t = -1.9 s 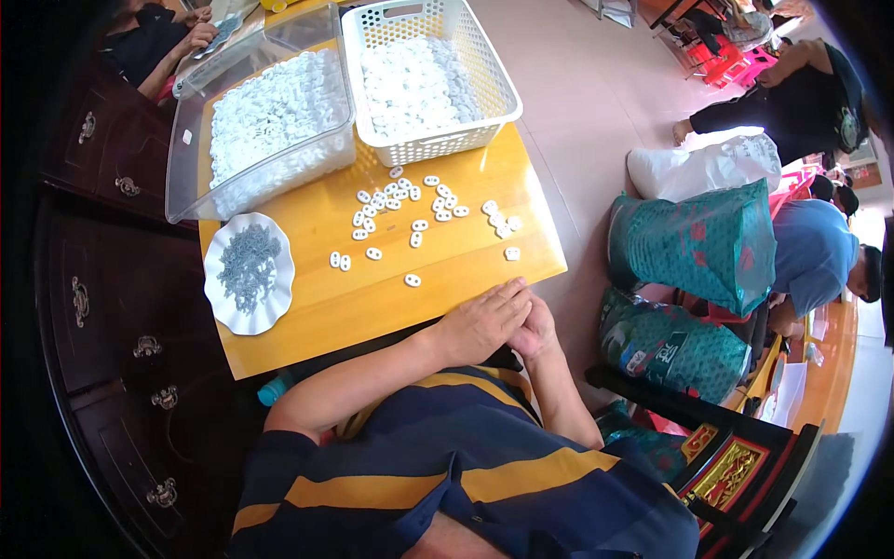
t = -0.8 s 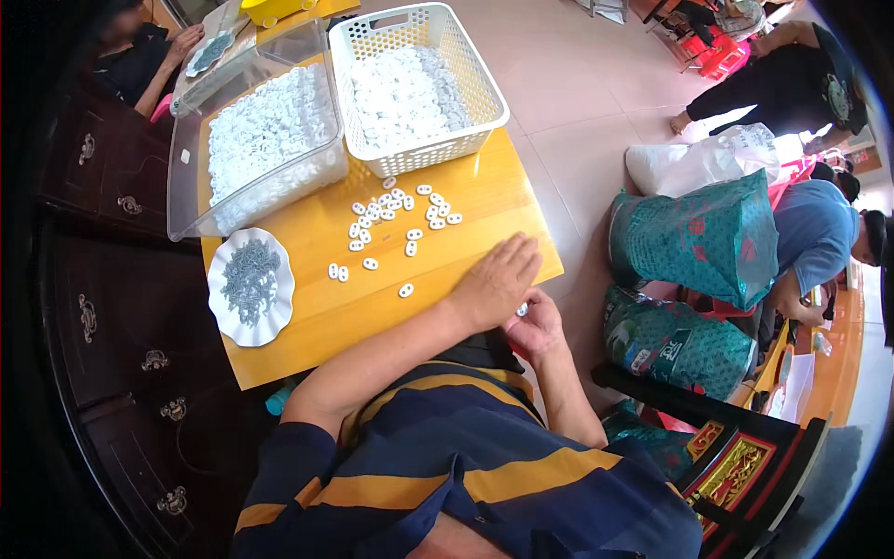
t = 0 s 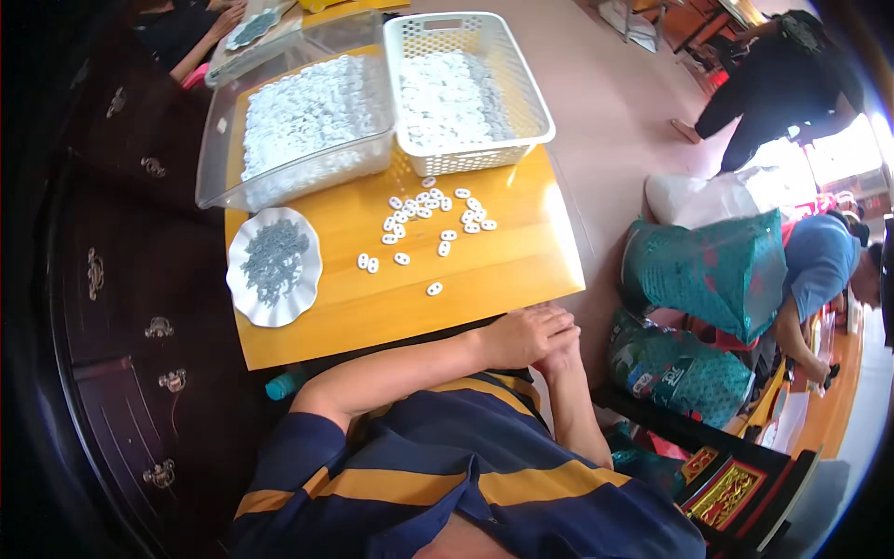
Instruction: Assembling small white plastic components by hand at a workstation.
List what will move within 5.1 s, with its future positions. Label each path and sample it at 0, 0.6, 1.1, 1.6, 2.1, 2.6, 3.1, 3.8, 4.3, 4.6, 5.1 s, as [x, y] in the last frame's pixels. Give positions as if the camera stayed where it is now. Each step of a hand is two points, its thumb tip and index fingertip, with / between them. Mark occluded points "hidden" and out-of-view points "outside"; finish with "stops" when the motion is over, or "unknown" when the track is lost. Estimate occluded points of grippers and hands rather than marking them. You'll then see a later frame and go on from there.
handful of white two-hole plastic pieces: hidden hidden hidden hidden hidden hidden [294, 110] [261, 96] [328, 160] [462, 241] [455, 236]
left hand: [560, 342]/[575, 328] [476, 310]/[489, 298] [305, 247]/[312, 238] [286, 131]/[295, 129] [310, 126]/[297, 108] [324, 129]/[312, 110] [306, 96]/[296, 96] [268, 61]/[271, 77] [368, 134]/[376, 150] [480, 234]/[471, 228] [489, 239]/[481, 232]
right hand: [559, 310]/[544, 301] [583, 165]/[570, 157] [530, 130]/[514, 121] [504, 218]/[494, 213] [508, 222]/[499, 218] [504, 223]/[496, 221] [504, 222]/[494, 220] [508, 219]/[499, 216] [516, 218]/[505, 212] stops

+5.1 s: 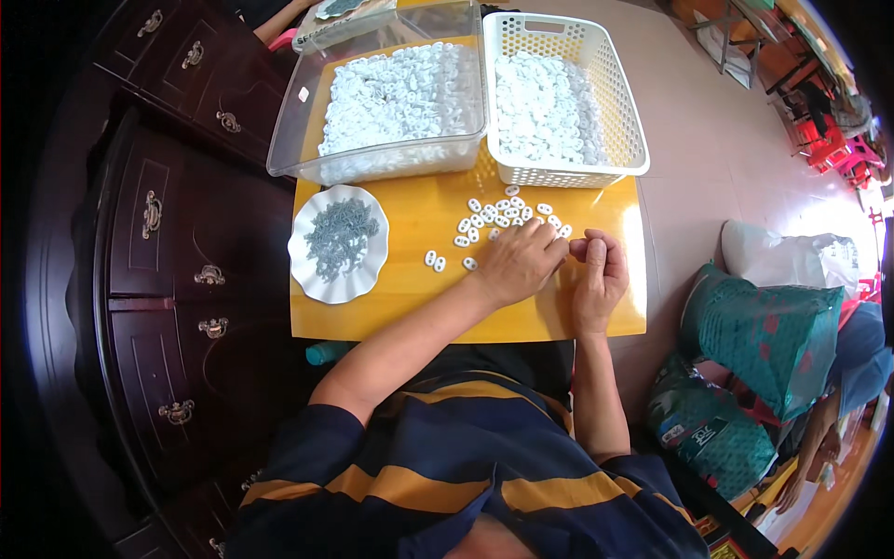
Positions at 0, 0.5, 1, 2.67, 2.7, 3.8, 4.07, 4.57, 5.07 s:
left hand: [561, 261]/[555, 253] [473, 238]/[479, 213] [480, 254]/[479, 216] [426, 311]/[438, 304] [426, 312]/[438, 305] [481, 270]/[479, 258] [485, 264]/[481, 256] [479, 245]/[478, 240] [490, 235]/[484, 228]
right hand: [596, 241]/[587, 234] [592, 243]/[583, 234] [555, 298]/[538, 302] [506, 336]/[485, 341] [507, 337]/[485, 343] [512, 332]/[500, 364] [483, 336]/[472, 361] [498, 312]/[484, 333] [528, 297]/[512, 311]

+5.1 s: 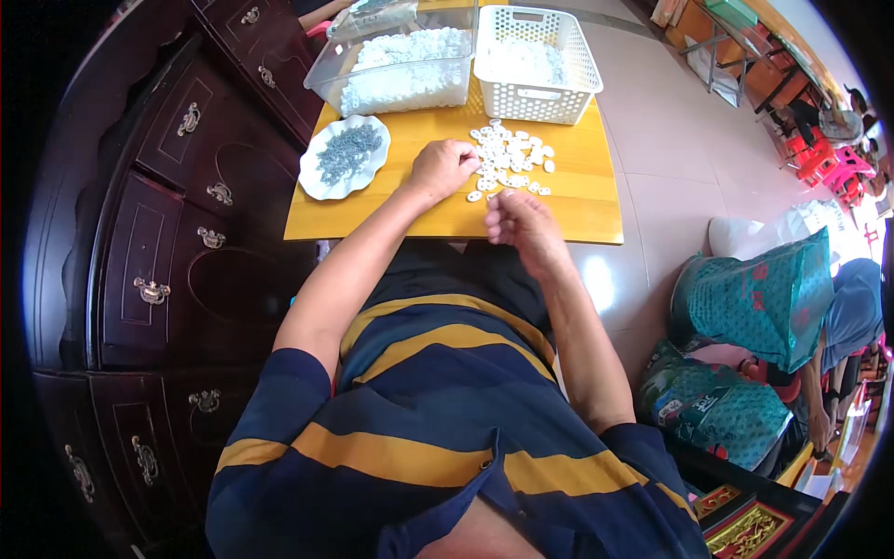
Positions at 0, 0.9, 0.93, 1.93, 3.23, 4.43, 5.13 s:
white oval plastic base piece: hidden hidden hidden hidden [469, 202] [449, 219] [450, 212]
left hand: [477, 162]/[472, 160] [477, 165]/[477, 162] [478, 166]/[476, 163] [419, 195]/[422, 193] [438, 204]/[436, 186] [442, 212]/[436, 188] [437, 211]/[428, 185]
right hand: [505, 191]/[491, 206] [558, 175]/[543, 182] [558, 175]/[543, 183] [498, 197]/[500, 192] [478, 198]/[475, 198] [451, 217]/[444, 213] [459, 210]/[454, 211]

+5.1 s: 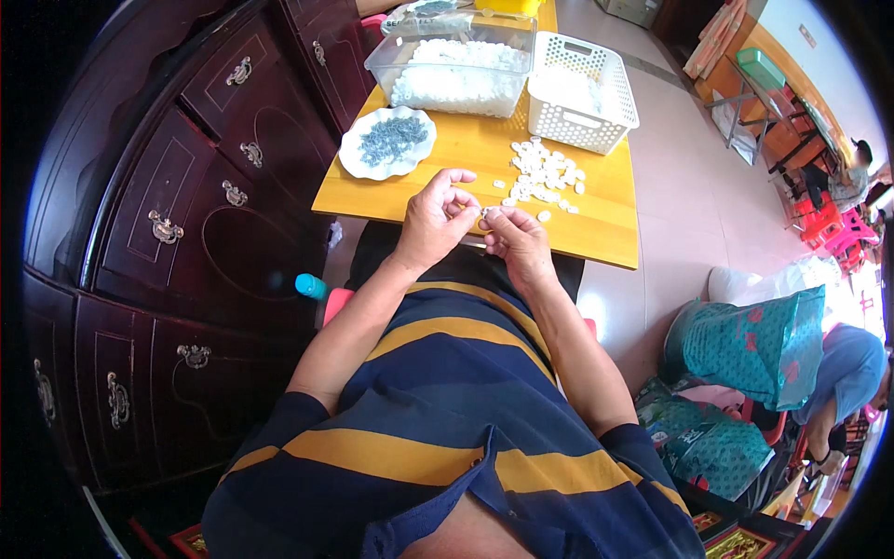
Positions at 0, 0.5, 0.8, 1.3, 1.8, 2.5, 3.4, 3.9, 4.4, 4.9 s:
white oval plastic base piece: [485, 212] [483, 215] [484, 215] [560, 193] [560, 193] [515, 200] [503, 208] [506, 206] [492, 214] [492, 211]
white oval two-hole plastic cover: [508, 203] [508, 203] [508, 203] [508, 203] [511, 200] [487, 201] [484, 200] [488, 205] stops
left hand: [475, 208]/[470, 183] [472, 212]/[471, 187] [473, 212]/[473, 186] [489, 201]/[492, 194] [508, 202]/[502, 199] [483, 193]/[490, 190] [484, 205]/[489, 192] [486, 211]/[493, 195] [487, 217]/[495, 204] [495, 220]/[498, 197]
right hand: [493, 211]/[488, 213] [488, 216]/[483, 218] [489, 214]/[484, 218] [561, 191]/[559, 192] [564, 191]/[562, 192] [519, 200]/[516, 201] [506, 207]/[503, 210] [504, 212]/[502, 211] [495, 214]/[490, 216] [502, 209]/[496, 213]

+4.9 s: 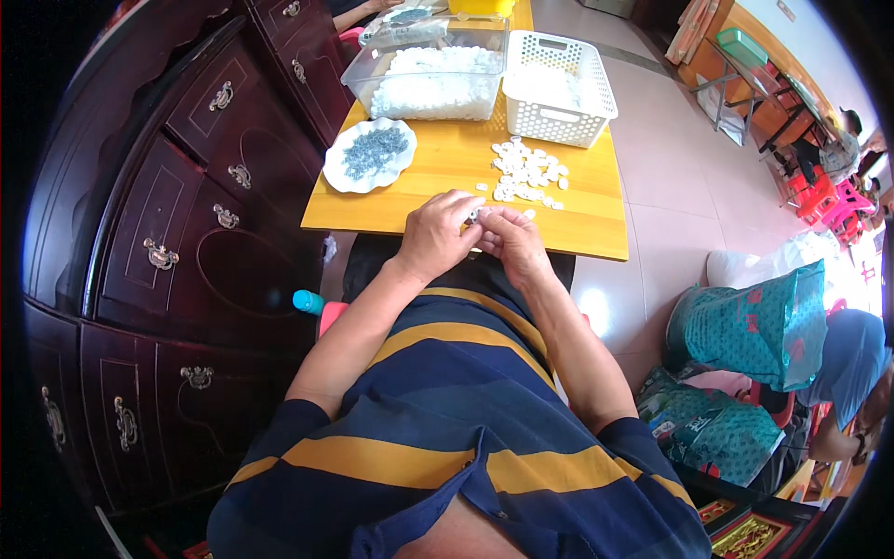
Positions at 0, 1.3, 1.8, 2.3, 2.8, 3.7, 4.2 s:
white oval plastic base piece: [475, 214] [494, 210] [595, 205] [588, 215] stops
white oval two-hole plastic cover: [474, 214] [492, 210] [595, 205] [588, 215] stops
white oval plastic base piece: hidden hidden hidden [490, 162] [511, 186] [501, 219] [493, 231]
left hand: [479, 223]/[480, 200] [492, 217]/[497, 201] [490, 165]/[480, 163] [492, 162]/[485, 162] [506, 186]/[501, 183] [494, 216]/[493, 215] [489, 220]/[486, 220]
right hand: [486, 211]/[480, 215] [507, 203]/[498, 212] [602, 203]/[603, 209] [599, 211]/[603, 213] [530, 196]/[524, 199] [505, 218]/[500, 223] [501, 222]/[499, 234]

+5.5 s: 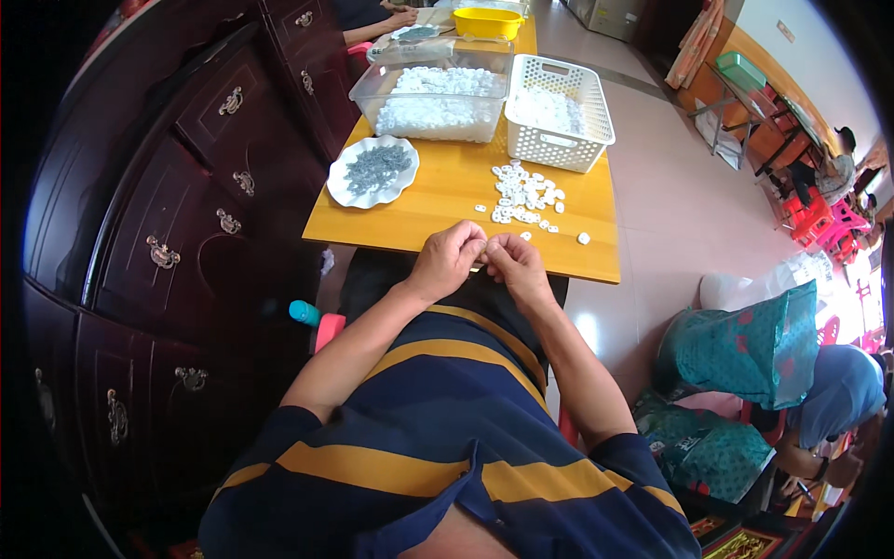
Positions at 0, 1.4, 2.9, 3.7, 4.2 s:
left hand: [482, 240]/[478, 242] [481, 253]/[479, 249] [466, 251]/[469, 264] [475, 259]/[475, 266] [473, 258]/[474, 265]
right hand: [487, 245]/[485, 252] [489, 250]/[490, 258] [500, 252]/[505, 257] [556, 206]/[559, 206] [524, 209]/[527, 207]

